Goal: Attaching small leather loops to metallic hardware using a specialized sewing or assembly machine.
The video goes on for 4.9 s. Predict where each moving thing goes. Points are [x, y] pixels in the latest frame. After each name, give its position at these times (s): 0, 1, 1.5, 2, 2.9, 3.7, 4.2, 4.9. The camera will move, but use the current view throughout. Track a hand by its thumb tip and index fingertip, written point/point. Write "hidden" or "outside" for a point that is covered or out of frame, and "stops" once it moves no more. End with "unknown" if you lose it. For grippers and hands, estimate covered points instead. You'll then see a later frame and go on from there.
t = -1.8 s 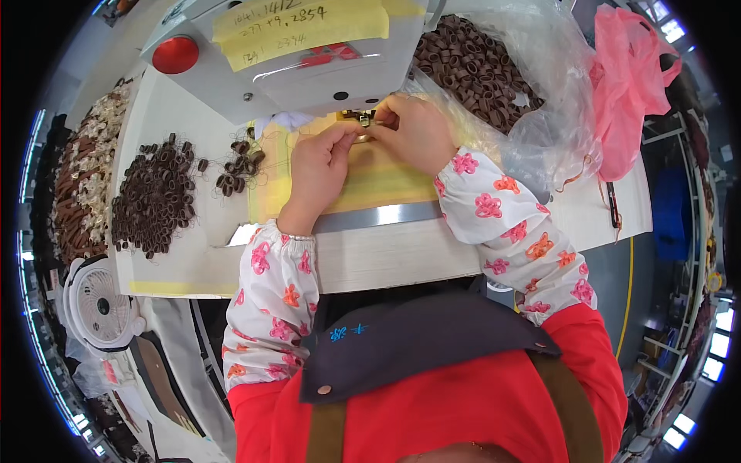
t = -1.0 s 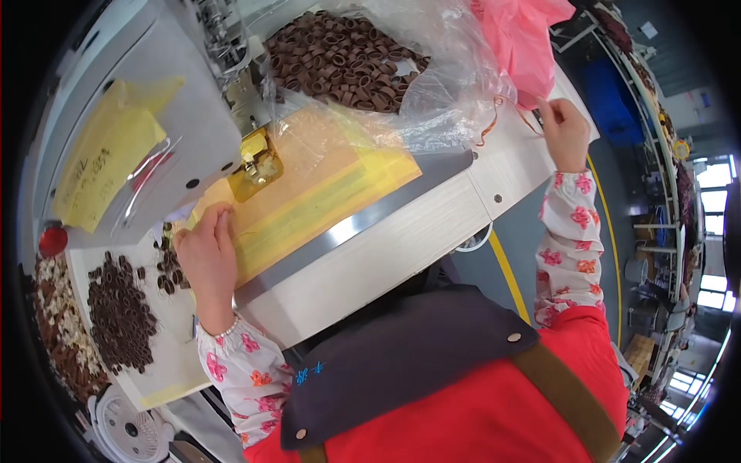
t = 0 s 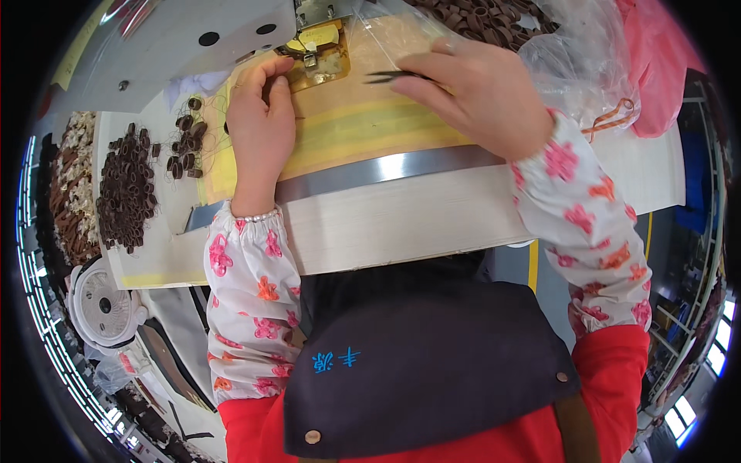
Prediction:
black thread snips with orange cord: [399, 76] [368, 66] [353, 64] [361, 74] [500, 153] [500, 143] stops
small brown leather loop: [271, 86] [281, 87] [287, 88] hidden hidden [223, 143] [231, 142] [260, 147]
left hand: [282, 77]/[290, 65] [284, 81]/[298, 68] [310, 77]/[310, 64] [290, 79]/[297, 86] [235, 108]/[215, 137] [203, 107]/[261, 108] [209, 110]/[253, 111] [221, 147]/[224, 119]
right hand: [401, 86]/[417, 74] [327, 77]/[337, 70] [337, 72]/[341, 63] [356, 85]/[368, 70] [488, 164]/[498, 137] [329, 88]/[319, 68] [307, 121]/[319, 111] [229, 252]/[234, 238]

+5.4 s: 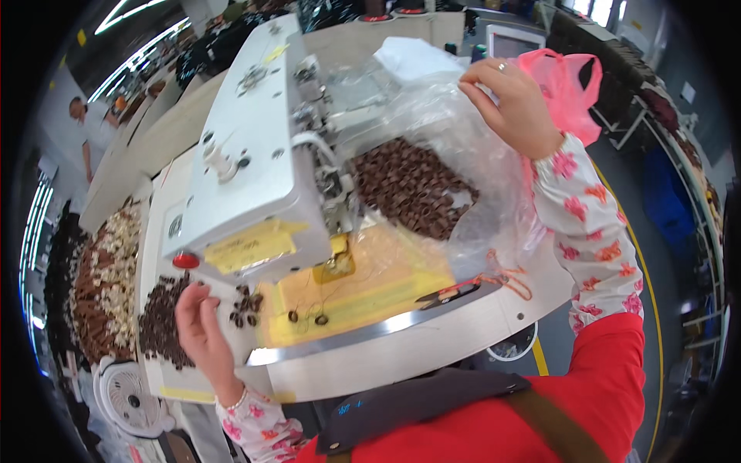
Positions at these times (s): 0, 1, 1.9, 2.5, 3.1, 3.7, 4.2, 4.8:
black thread snips with orange cord: [448, 294] [448, 294] [448, 294] [448, 294] [448, 294] [448, 294] [463, 300] [595, 234]
small brown leather loop: [321, 319] [321, 319] [321, 319] [321, 319] [321, 319] [321, 319] [276, 294] [272, 295]
small brown leather loop: [293, 316] [293, 316] [293, 316] [293, 316] [293, 316] [293, 316] [263, 304] [272, 296]
left hand: [204, 306]/[199, 287] [173, 295]/[150, 245] [174, 301]/[141, 253] [234, 328]/[206, 313] [257, 374]/[244, 363] [307, 351]/[287, 334] [267, 305]/[265, 291] [311, 285]/[302, 261]
right hand: [467, 90]/[468, 78] [526, 96]/[535, 99] [519, 72]/[532, 75] [511, 226]/[519, 222] [529, 213]/[532, 214] [520, 228]/[524, 225] [482, 301]/[469, 292] [597, 237]/[600, 227]

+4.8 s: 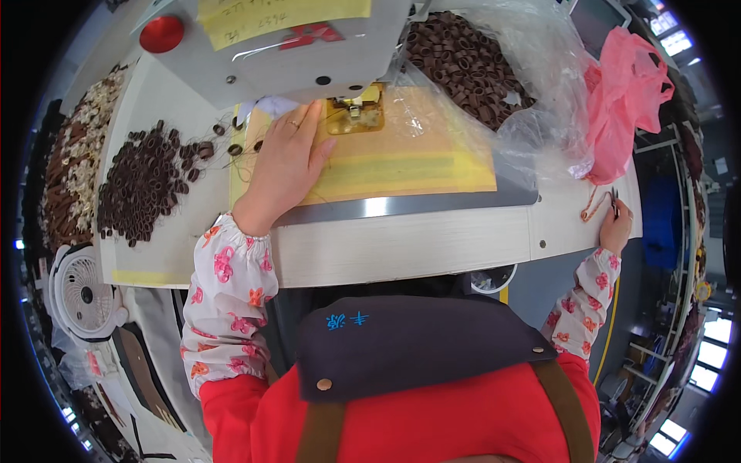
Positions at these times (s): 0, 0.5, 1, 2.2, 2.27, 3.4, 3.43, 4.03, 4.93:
small brown leather loop: [259, 146] [259, 146] [259, 146] [327, 133] [325, 133] [330, 124] [332, 123] [323, 120] [323, 118]
left hand: [316, 138]/[312, 106] [338, 136]/[330, 110] [345, 120]/[332, 119] [353, 125]/[350, 122] [353, 129]/[350, 124] [355, 126]/[345, 121] [355, 125]/[345, 121] [354, 114]/[344, 114] [352, 113]/[339, 119]
right hand: [614, 209]/[619, 202] [504, 95]/[505, 85] [447, 80]/[442, 74] [372, 127]/[374, 117] [371, 129]/[372, 117] [369, 121]/[374, 114] [371, 120]/[375, 113] [369, 111]/[374, 108] [368, 111]/[374, 107]

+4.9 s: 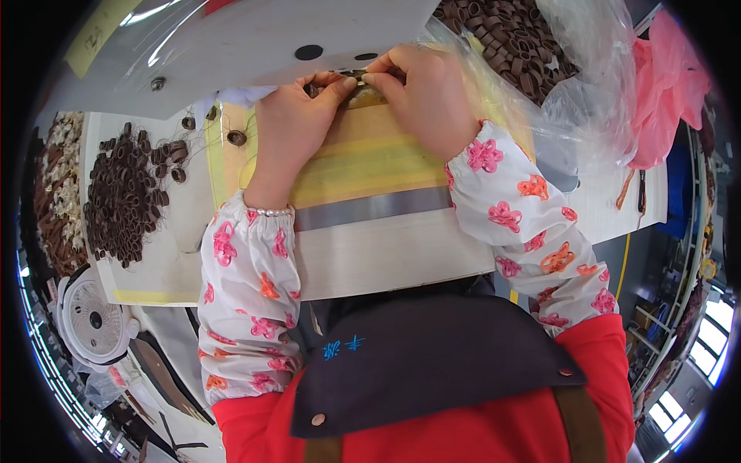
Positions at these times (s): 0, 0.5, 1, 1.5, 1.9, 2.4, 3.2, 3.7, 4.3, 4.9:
small brown leather loop: [236, 138] [236, 138] [236, 138] [236, 138] [283, 180] [272, 166] [259, 150] [259, 150] hidden hidden
small brown leather loop: [358, 79] [360, 77] [356, 80] [355, 82] [358, 90] [362, 100] [363, 99] [360, 83] stops
left hand: [351, 80]/[335, 88] [354, 78]/[337, 81] [346, 80]/[331, 85] [370, 123]/[361, 118] [392, 200]/[394, 195] [276, 181]/[288, 179] [353, 118]/[354, 102] [353, 89]/[340, 95] [356, 83]/[335, 105] [349, 86]/[337, 92]
right hand: [371, 76]/[379, 71] [375, 75]/[385, 66] [371, 76]/[378, 68] [365, 83]/[383, 77] [344, 110]/[354, 110] [355, 108]/[365, 95] [364, 110]/[373, 101] [374, 82]/[380, 74] [379, 79]/[385, 77] [377, 80]/[384, 79]

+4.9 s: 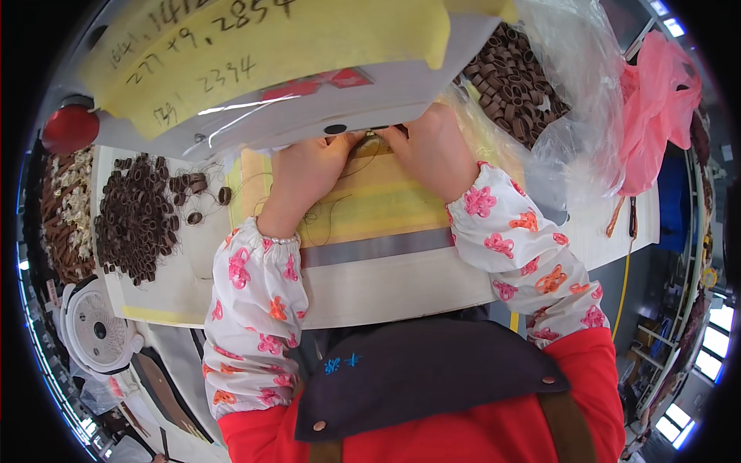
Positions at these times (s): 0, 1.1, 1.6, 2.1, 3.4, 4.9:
small brown leather loop: [370, 134] [347, 182] [249, 177] stops
small brown leather loop: hidden hidden hidden [395, 128] [368, 142] [368, 128]
left hand: [357, 132]/[347, 137] [363, 178]/[346, 173] [272, 175]/[269, 154] [352, 137]/[336, 126] [368, 154]/[360, 147] [359, 131]/[344, 129]
right hand: [383, 128]/[389, 126] [386, 124]/[393, 114] [488, 67]/[477, 56] [402, 135]/[391, 119] [381, 154]/[383, 140] [385, 127]/[395, 123]

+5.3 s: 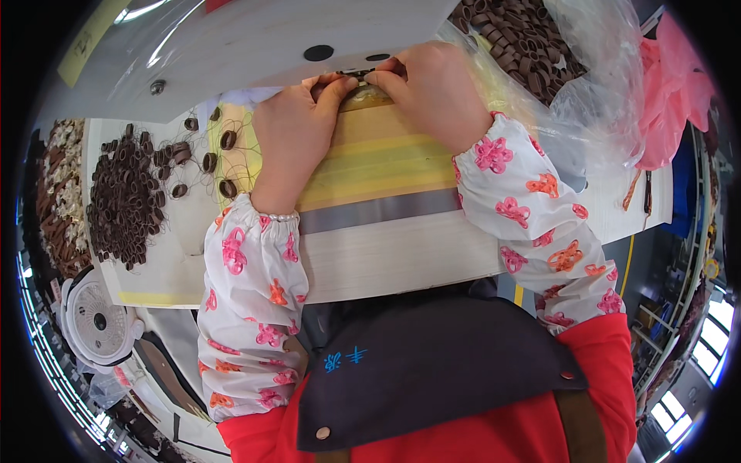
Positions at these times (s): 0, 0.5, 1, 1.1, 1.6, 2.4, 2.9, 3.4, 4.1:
small brown leather loop: [361, 79] [365, 78] [371, 122] [373, 132] [380, 188] [368, 98] [365, 99] [360, 91] [359, 89]
left hand: [351, 79]/[338, 84] [355, 78]/[339, 80] [383, 155]/[384, 148] [378, 162]/[381, 155] [373, 118]/[374, 111] [367, 110]/[359, 102] [366, 112]/[355, 106] [356, 99]/[358, 101] [359, 96]/[351, 87]
right hand: [375, 76]/[388, 71] [377, 75]/[390, 67] [366, 113]/[378, 104] [370, 121]/[376, 114] [396, 182]/[385, 168] [383, 101]/[382, 92] [382, 104]/[382, 91] [368, 105]/[369, 84] [376, 96]/[375, 84]

